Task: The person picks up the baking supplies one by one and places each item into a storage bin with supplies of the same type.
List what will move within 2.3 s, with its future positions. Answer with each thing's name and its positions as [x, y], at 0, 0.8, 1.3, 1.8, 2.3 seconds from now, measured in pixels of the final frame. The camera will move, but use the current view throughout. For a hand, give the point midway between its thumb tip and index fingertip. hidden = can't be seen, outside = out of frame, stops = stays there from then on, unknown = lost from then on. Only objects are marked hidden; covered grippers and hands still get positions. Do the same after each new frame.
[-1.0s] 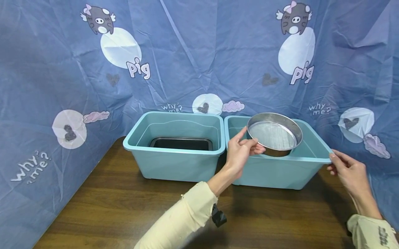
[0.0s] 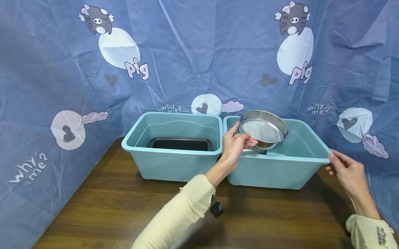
round stainless steel flour sieve: [264, 129] [261, 129] [259, 130] [255, 146] [255, 146]

